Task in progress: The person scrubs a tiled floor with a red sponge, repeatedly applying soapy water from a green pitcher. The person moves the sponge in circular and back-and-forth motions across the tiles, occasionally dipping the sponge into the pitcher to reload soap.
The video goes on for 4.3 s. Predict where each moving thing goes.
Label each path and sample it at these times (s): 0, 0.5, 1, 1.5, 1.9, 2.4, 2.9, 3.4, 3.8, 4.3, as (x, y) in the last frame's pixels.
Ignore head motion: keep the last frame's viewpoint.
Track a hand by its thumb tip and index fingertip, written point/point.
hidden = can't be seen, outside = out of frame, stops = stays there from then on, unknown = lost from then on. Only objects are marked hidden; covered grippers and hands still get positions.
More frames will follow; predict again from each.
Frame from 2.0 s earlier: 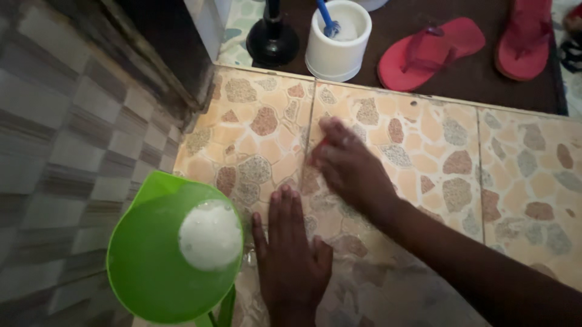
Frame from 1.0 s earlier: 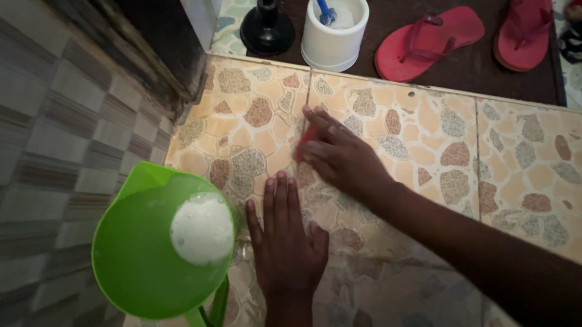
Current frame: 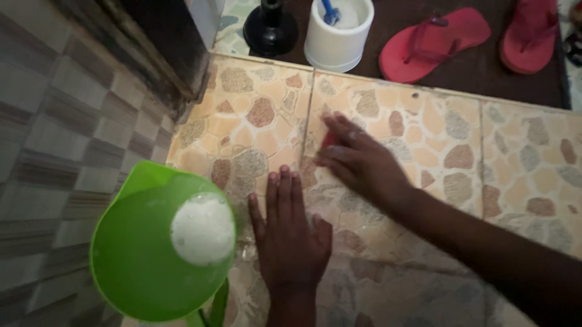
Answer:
red sponge: (329, 142) (310, 138) (318, 143) (326, 147) (325, 142) (321, 143) (331, 112) (333, 126) (329, 136) (329, 146)
right hand: (319, 163)/(318, 155) (316, 162)/(314, 152) (312, 155)/(320, 152) (308, 156)/(312, 151) (309, 157)/(312, 152) (313, 155)/(313, 149) (331, 141)/(322, 131) (316, 133)/(330, 130) (312, 135)/(323, 144) (314, 141)/(325, 150)

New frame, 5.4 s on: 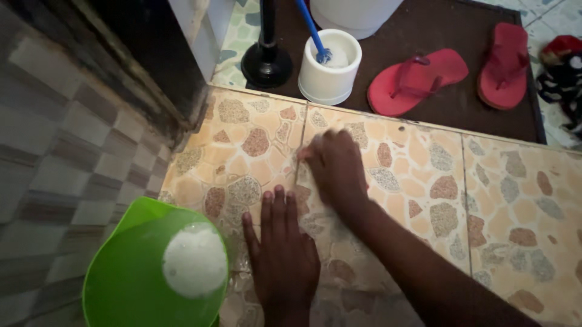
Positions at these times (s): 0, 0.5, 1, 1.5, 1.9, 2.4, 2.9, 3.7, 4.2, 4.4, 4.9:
red sponge: (314, 153) (325, 146) (295, 153) (297, 142) (270, 145) (256, 134) (240, 138) (239, 130) (244, 151) (251, 117) (324, 168)
left hand: (302, 235)/(287, 196) (305, 230)/(289, 191) (304, 225)/(282, 187) (304, 223)/(280, 188) (305, 226)/(281, 189) (307, 222)/(282, 182) (307, 220)/(282, 182) (304, 218)/(281, 181) (305, 224)/(279, 177) (304, 214)/(280, 176) (300, 209)/(277, 174)
right hand: (303, 161)/(308, 165) (308, 151)/(316, 152) (288, 156)/(291, 154) (281, 146)/(286, 145) (263, 155)/(272, 148) (234, 125)/(258, 144) (236, 111)/(245, 142) (237, 108)/(246, 132) (228, 110)/(238, 135) (244, 91)/(248, 112) (322, 142)/(342, 128)

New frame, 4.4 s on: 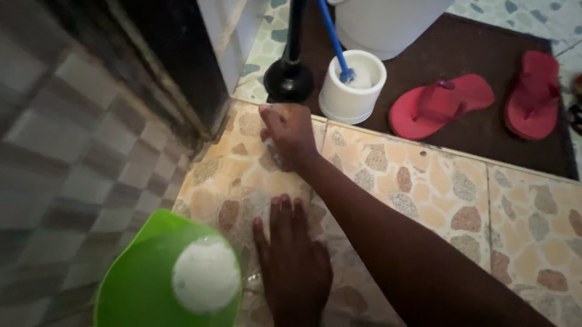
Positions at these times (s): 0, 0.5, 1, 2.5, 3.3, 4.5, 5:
red sponge: (269, 139) (339, 194) (309, 170) (332, 177) (342, 166) (327, 160) (328, 154)
left hand: (317, 242)/(294, 201) (313, 237)/(292, 199) (316, 234)/(283, 194) (304, 221)/(275, 187) (301, 221)/(276, 187) (303, 214)/(278, 181) (303, 213)/(277, 180)
right hand: (265, 113)/(267, 134) (339, 168)/(360, 156) (292, 171)/(308, 169) (294, 171)/(306, 175) (308, 158)/(318, 162) (307, 153)/(316, 156) (313, 144)/(314, 141)

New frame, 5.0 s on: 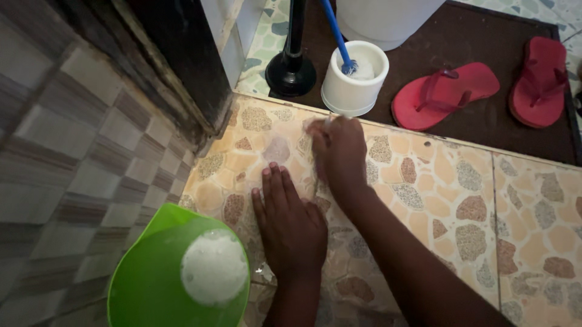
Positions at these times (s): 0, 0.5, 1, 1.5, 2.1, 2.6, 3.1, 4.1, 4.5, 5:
red sponge: (327, 144) (326, 155) (350, 140) (350, 156) (338, 164) (334, 166) (327, 154) (336, 154) (318, 141) (272, 154)
right hand: (313, 134)/(314, 131) (311, 151)/(308, 147) (318, 146)/(320, 143) (309, 149)/(313, 146) (303, 144)/(314, 154) (298, 143)/(309, 150) (306, 143)/(318, 148) (304, 144)/(304, 143) (298, 142)/(302, 136) (355, 142)/(362, 127)

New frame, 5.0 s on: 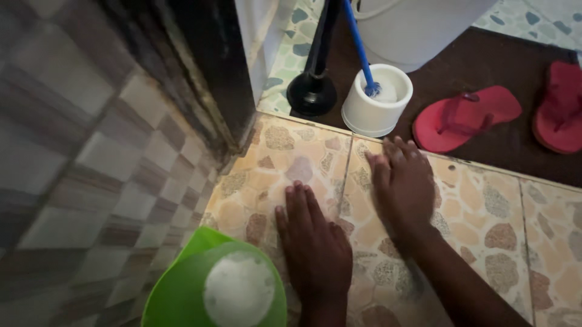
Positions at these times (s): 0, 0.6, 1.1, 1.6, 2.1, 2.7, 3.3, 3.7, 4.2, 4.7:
red sponge: (295, 172) (236, 188) (223, 219) (233, 238) (237, 181) (203, 260) (218, 208) (214, 214) (224, 190) (218, 229)
left hand: (329, 224)/(301, 189) (301, 261)/(283, 226) (312, 325)/(292, 285) outside/(294, 310) outside/(288, 306) outside/(284, 298) outside/(284, 299) outside/(284, 294) outside/(281, 294) outside/(276, 293)
right hand: (380, 160)/(386, 145) (250, 202)/(245, 196) (241, 232)/(230, 218) (218, 240)/(232, 240) (240, 196)/(229, 192) (216, 247)/(213, 243) (222, 218)/(217, 222) (208, 225)/(204, 234) (229, 210)/(221, 210) (230, 227)/(219, 225)

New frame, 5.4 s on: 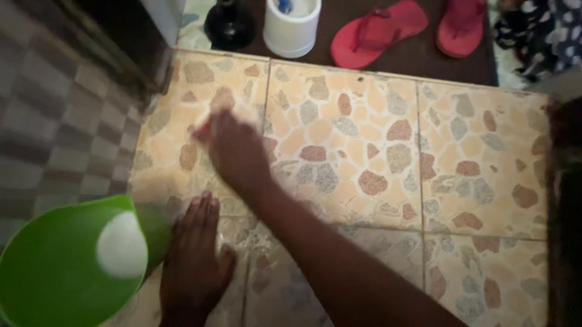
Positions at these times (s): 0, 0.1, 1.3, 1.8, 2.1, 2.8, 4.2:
red sponge: (205, 130) (220, 178) (287, 201) (313, 203) (289, 203) (228, 204) (227, 153)
green plastic pitcher: (84, 262) (84, 262) (107, 257) (335, 118) (380, 98) (377, 107) (377, 107)
left hand: (227, 248)/(211, 202) (229, 244)/(212, 200) (173, 242)/(160, 220) (348, 173)/(356, 160) (391, 144)/(406, 121) (202, 249)/(171, 213) (190, 245)/(158, 207)
right hand: (197, 144)/(208, 141) (213, 187)/(222, 182) (275, 230)/(279, 204) (272, 237)/(291, 198) (293, 232)/(293, 200) (231, 214)/(222, 204) (221, 157)/(216, 158)

